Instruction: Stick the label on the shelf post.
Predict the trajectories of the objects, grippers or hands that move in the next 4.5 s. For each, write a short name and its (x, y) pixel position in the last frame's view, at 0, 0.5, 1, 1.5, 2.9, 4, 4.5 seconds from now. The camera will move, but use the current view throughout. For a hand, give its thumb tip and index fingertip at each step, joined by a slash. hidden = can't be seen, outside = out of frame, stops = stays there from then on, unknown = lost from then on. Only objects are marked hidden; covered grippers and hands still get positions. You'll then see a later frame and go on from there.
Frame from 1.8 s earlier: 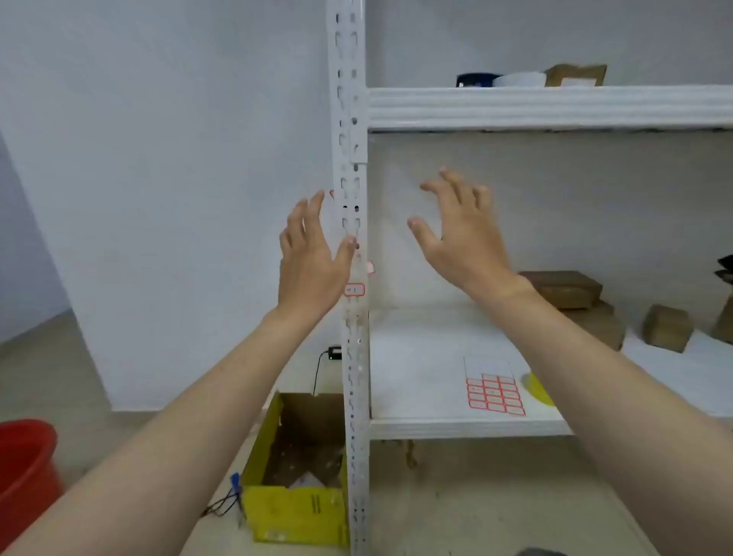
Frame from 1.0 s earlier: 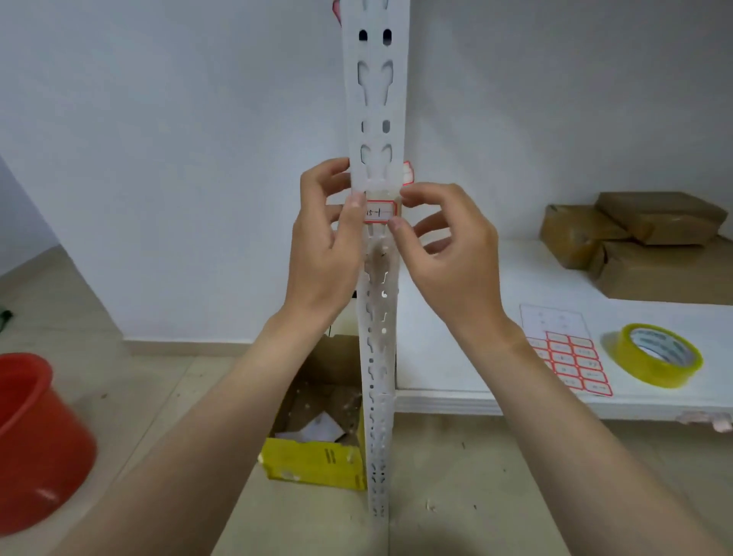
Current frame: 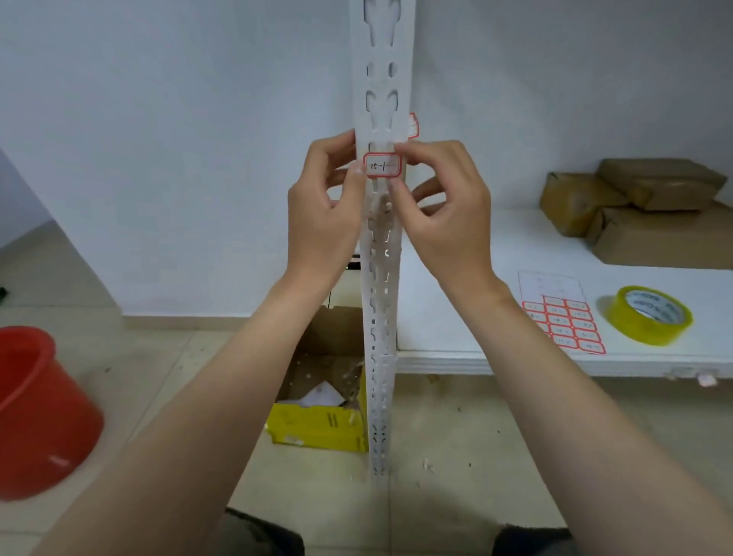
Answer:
red-bordered white label marked 15-1: (383, 165) (378, 166) (374, 173) (372, 172) (370, 173) stops
left hand: (355, 164)/(356, 140) (367, 155)/(356, 137) (366, 160)/(358, 131) (367, 163)/(362, 133) stops
right hand: (400, 172)/(401, 146) (402, 201)/(406, 156) (395, 191)/(401, 151) (398, 173)/(398, 149) (402, 170)/(397, 148) (401, 153)/(400, 123) (395, 155)/(379, 138)

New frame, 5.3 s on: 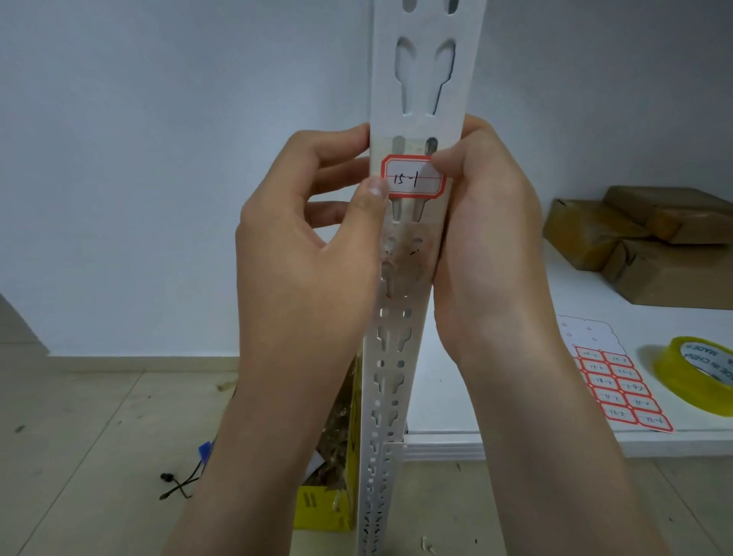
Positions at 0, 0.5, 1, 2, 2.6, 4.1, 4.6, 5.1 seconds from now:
left hand: (375, 173)/(378, 126) (382, 167)/(383, 120) (389, 161)/(391, 120) (384, 168)/(379, 125) (380, 172)/(380, 125) (378, 175)/(376, 127) (382, 183)/(374, 132) (383, 168)/(378, 125)
right hand: (430, 162)/(401, 141) (436, 160)/(400, 123) (434, 162)/(400, 123) (433, 168)/(401, 121) (437, 158)/(407, 113) (432, 165)/(398, 123) stops

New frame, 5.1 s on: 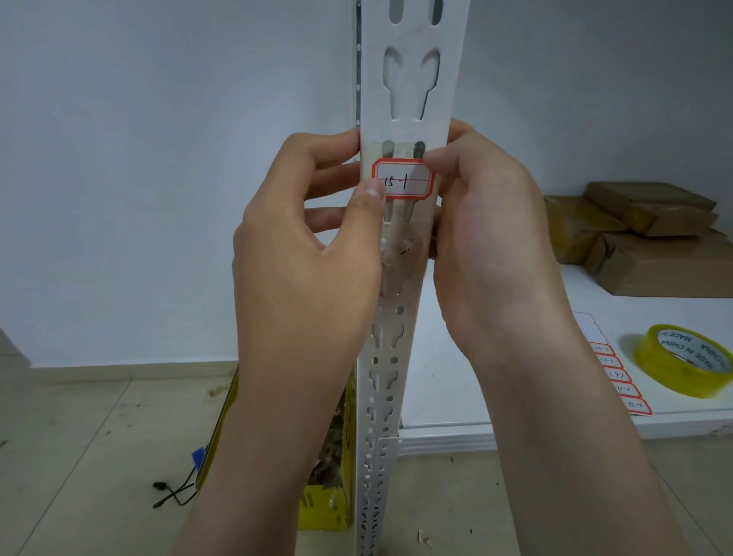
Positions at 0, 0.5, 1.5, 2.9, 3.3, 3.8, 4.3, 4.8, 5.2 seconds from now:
right hand: (421, 164)/(388, 128) (417, 175)/(388, 126) (418, 167)/(390, 127) (435, 160)/(452, 115) (428, 158)/(437, 149) (431, 154)/(439, 144) (425, 158)/(428, 162) (433, 154)/(440, 149) (427, 157)/(437, 158)

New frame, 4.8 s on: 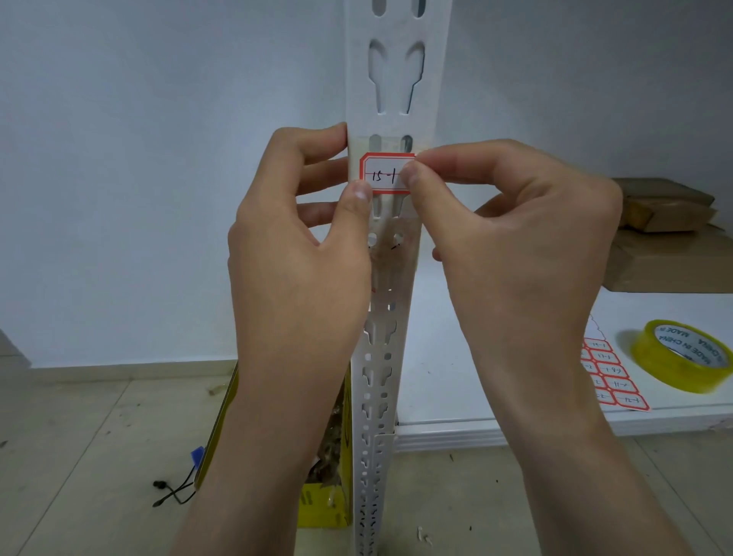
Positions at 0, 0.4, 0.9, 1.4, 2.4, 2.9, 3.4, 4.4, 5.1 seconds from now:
right hand: (420, 148)/(428, 143) (415, 152)/(425, 153) (413, 148)/(425, 141) (420, 152)/(428, 148) (411, 149)/(419, 147) (413, 144)/(421, 143) (413, 151)/(424, 147) (416, 155)/(423, 154) (420, 155)/(426, 163)

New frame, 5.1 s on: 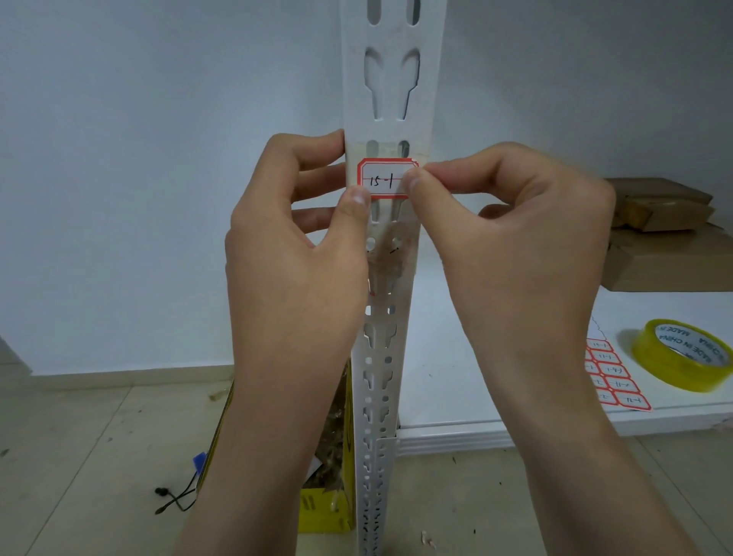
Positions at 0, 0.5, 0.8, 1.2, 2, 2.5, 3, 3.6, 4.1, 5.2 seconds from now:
right hand: (417, 160)/(423, 168) (415, 158)/(419, 159) (397, 170)/(407, 170) (415, 158)/(419, 161) (417, 156)/(421, 159) (411, 152)/(414, 153) (411, 153)/(417, 162) (416, 157)/(418, 162) (411, 150)/(414, 157) (414, 154)/(414, 158)

